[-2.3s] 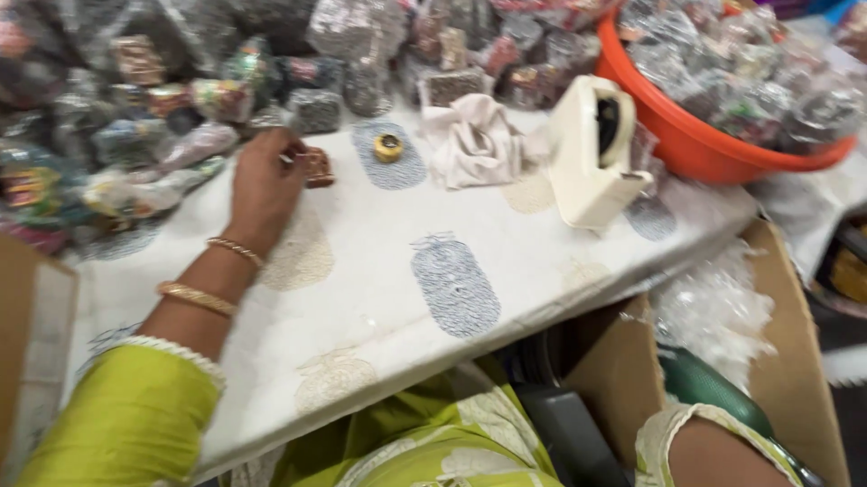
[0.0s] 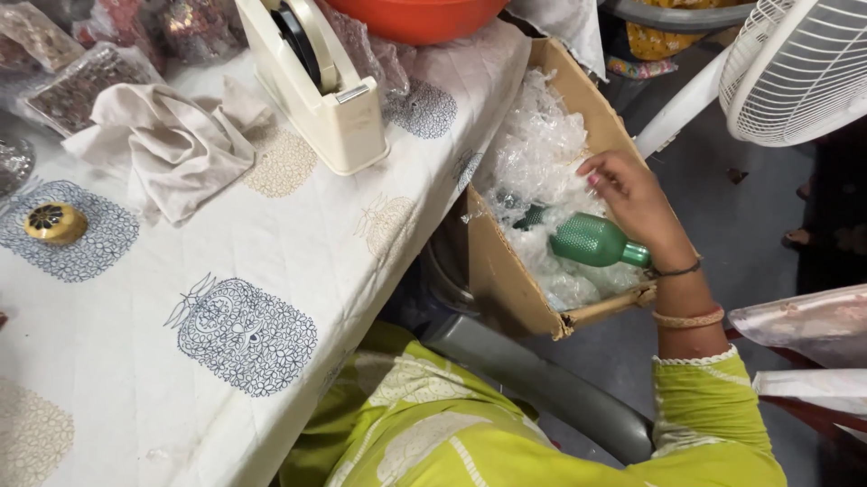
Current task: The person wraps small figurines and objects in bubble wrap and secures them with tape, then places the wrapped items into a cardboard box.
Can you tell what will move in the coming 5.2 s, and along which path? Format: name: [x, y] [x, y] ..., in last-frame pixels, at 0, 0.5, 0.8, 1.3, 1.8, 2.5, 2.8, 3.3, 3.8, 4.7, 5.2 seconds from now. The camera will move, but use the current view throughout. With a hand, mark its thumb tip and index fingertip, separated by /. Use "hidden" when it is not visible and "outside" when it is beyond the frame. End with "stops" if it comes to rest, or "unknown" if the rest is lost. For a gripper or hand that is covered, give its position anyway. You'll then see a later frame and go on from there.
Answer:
clear bubble wrap piece: hidden hidden [540, 217] [538, 216] [547, 200] [552, 178] [560, 181] [597, 156] [551, 185] [542, 189] [540, 193]
green plastic bottle: [596, 242] [602, 237] [620, 235] stops
right hand: [586, 184]/[580, 176] [537, 273]/[516, 241] [549, 217]/[547, 194] [554, 189]/[554, 202] [569, 185]/[565, 188] [564, 178]/[566, 152] [567, 183]/[559, 162] [596, 160]/[592, 143] [552, 192]/[547, 174] [535, 189]/[536, 178] [546, 192]/[539, 176]

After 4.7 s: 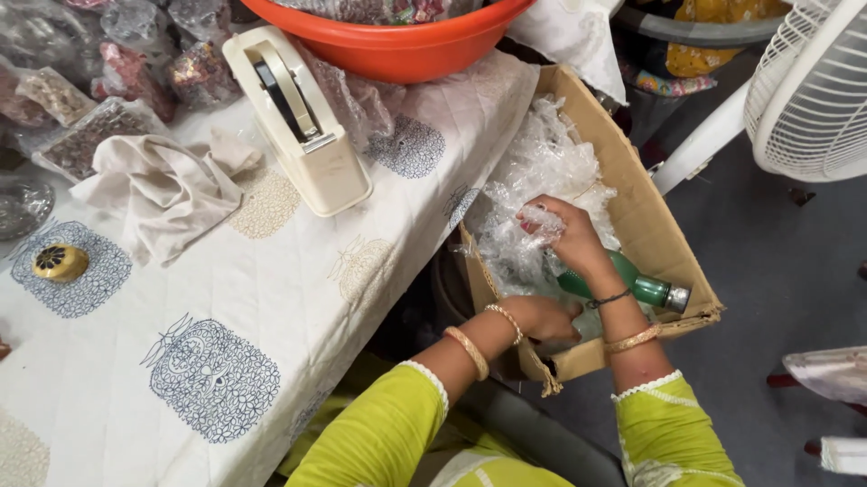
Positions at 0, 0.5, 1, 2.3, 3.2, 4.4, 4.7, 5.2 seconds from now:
clear bubble wrap piece: [531, 227] [531, 231] [502, 245] [481, 227] [444, 194] [15, 252] [4, 249] [104, 267]
left hand: [562, 340]/[568, 322] [560, 280]/[555, 281] [472, 220]/[477, 222] [450, 206]/[449, 205] [359, 162]/[356, 136] outside outside [46, 264]/[25, 238]
right hand: [524, 227]/[526, 215] [537, 230]/[531, 213] [528, 264]/[519, 240] [528, 255]/[523, 229] [553, 225]/[538, 220] [113, 283]/[85, 249] [129, 236]/[79, 227] [115, 251]/[99, 245]

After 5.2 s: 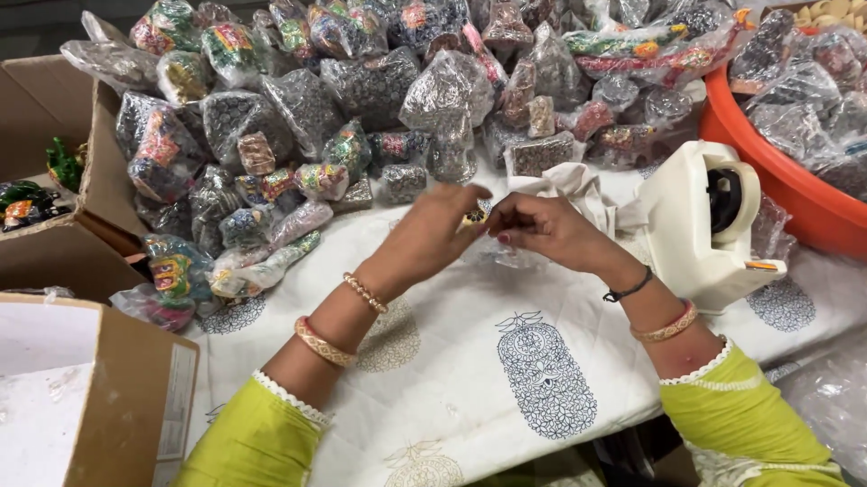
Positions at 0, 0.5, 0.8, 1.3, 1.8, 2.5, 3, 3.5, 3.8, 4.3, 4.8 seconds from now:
clear bubble wrap piece: [499, 246] [492, 232] [444, 253] [492, 219] [507, 227] [496, 211] [498, 214] [502, 218] [506, 218] [501, 204] [511, 205]
left hand: [485, 227]/[483, 202] [494, 236]/[478, 227] [468, 189]/[460, 206] [496, 220]/[482, 220] [497, 230]/[497, 208] [493, 221]/[502, 217] [490, 219]/[490, 223] [493, 217]/[485, 206] [493, 225]/[486, 212] [503, 233]/[492, 219] [513, 250]/[495, 220]
right hand: [502, 237]/[494, 226] [558, 174]/[546, 166] [599, 147]/[594, 139] [518, 211]/[499, 212] [529, 202]/[524, 183] [510, 216]/[515, 195] [513, 211]/[516, 189] [521, 202]/[519, 178] [516, 208]/[518, 186] [530, 203]/[502, 200] [513, 212]/[499, 196]

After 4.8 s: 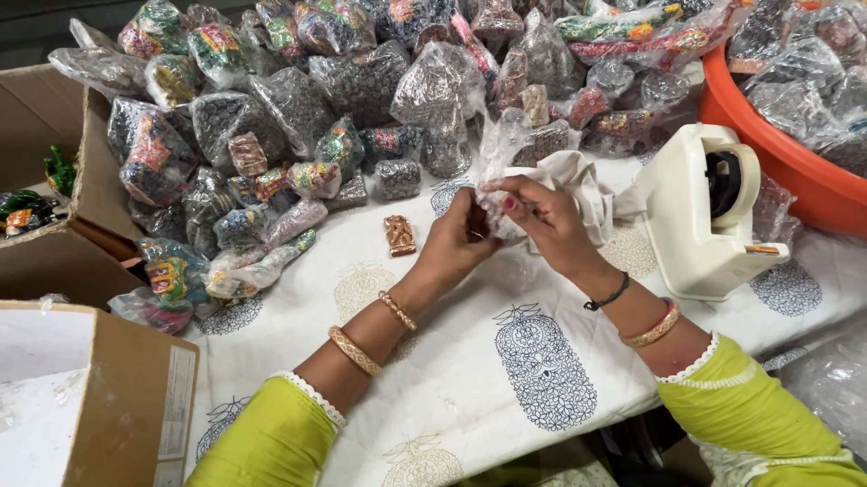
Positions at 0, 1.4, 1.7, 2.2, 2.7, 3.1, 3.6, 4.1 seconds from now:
clear bubble wrap piece: [501, 196] [484, 213] [487, 216] [488, 228] [489, 226] [490, 218] [487, 224] [501, 213]
left hand: [506, 242]/[487, 212] [471, 201]/[471, 213] [481, 208]/[481, 215] [486, 214]/[487, 217] [485, 212]/[483, 214] [482, 213]/[478, 212] [479, 211]/[476, 210] [490, 216]/[475, 222]
right hand: [503, 203]/[489, 189] [512, 193]/[511, 187] [488, 226]/[501, 208] [503, 212]/[504, 210] [514, 201]/[506, 205] [519, 197]/[511, 199] [502, 206]/[495, 203] [507, 200]/[501, 197]

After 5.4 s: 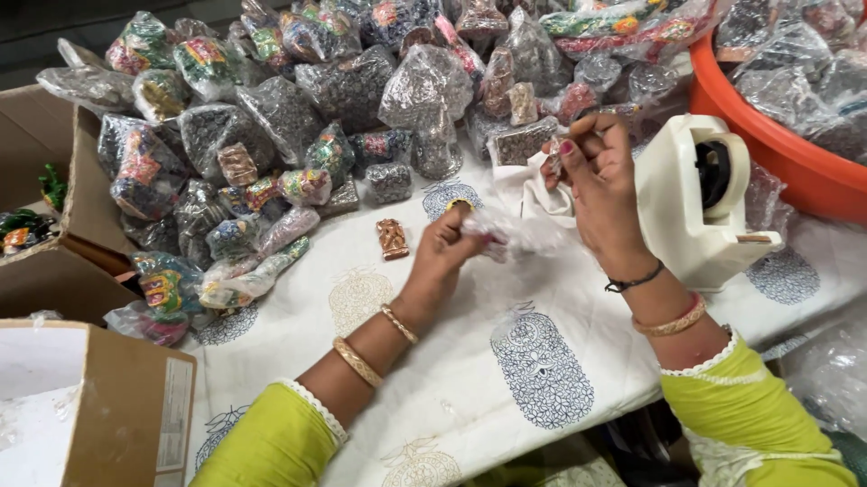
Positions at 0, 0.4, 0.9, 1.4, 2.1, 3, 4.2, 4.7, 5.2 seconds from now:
clear bubble wrap piece: [512, 243] [525, 266] [535, 277] [528, 276] [480, 227] [432, 205] [449, 191] [449, 211] [464, 233]
crumpled tape scrap: [553, 162] [768, 253] [796, 396] hidden hidden hidden hidden hidden hidden
left hand: [489, 239]/[490, 232] [503, 247]/[507, 233] [514, 262]/[519, 246] [515, 258]/[524, 245] [468, 202]/[466, 201] [398, 211]/[395, 211] [443, 195]/[432, 188] [438, 224]/[418, 230] [456, 226]/[452, 226]
right hand: [575, 145]/[576, 135] [787, 251]/[816, 246] [807, 406]/[819, 385] outside [501, 204]/[494, 166] [477, 194]/[459, 163] [476, 161]/[492, 144] [481, 163]/[485, 146] [459, 190]/[444, 189]

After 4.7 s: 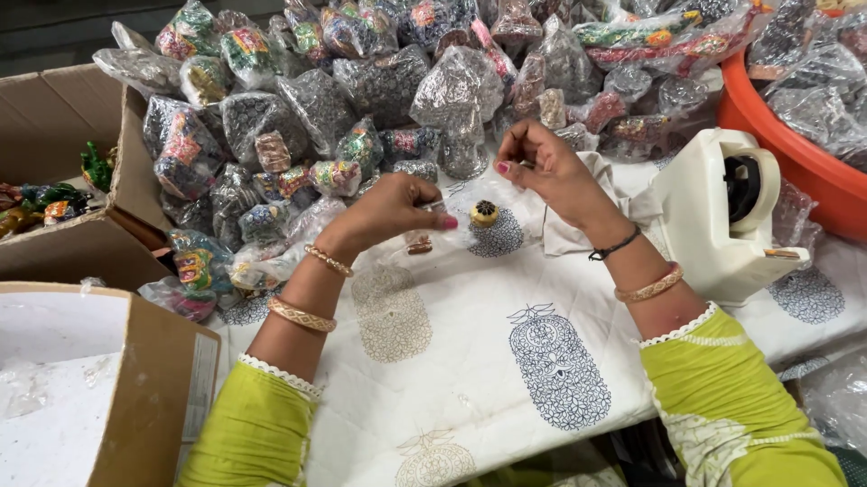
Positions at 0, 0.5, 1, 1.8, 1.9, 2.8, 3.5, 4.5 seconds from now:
clear bubble wrap piece: [467, 210] [481, 233] [485, 302] [501, 237] [502, 239] [520, 205] [497, 227] [514, 260]
left hand: [456, 222]/[436, 227] [474, 225]/[469, 225] [479, 286]/[487, 289] [503, 216]/[524, 184] [504, 225]/[523, 173] [511, 224]/[536, 152] [417, 150]/[427, 112] [478, 241]/[471, 239]
right hand: [502, 165]/[507, 149] [479, 190]/[464, 188] [545, 156]/[553, 159] [806, 425]/[795, 411] [787, 417]/[770, 413] [798, 294]/[800, 284] [483, 202]/[468, 191] [486, 236]/[485, 221]

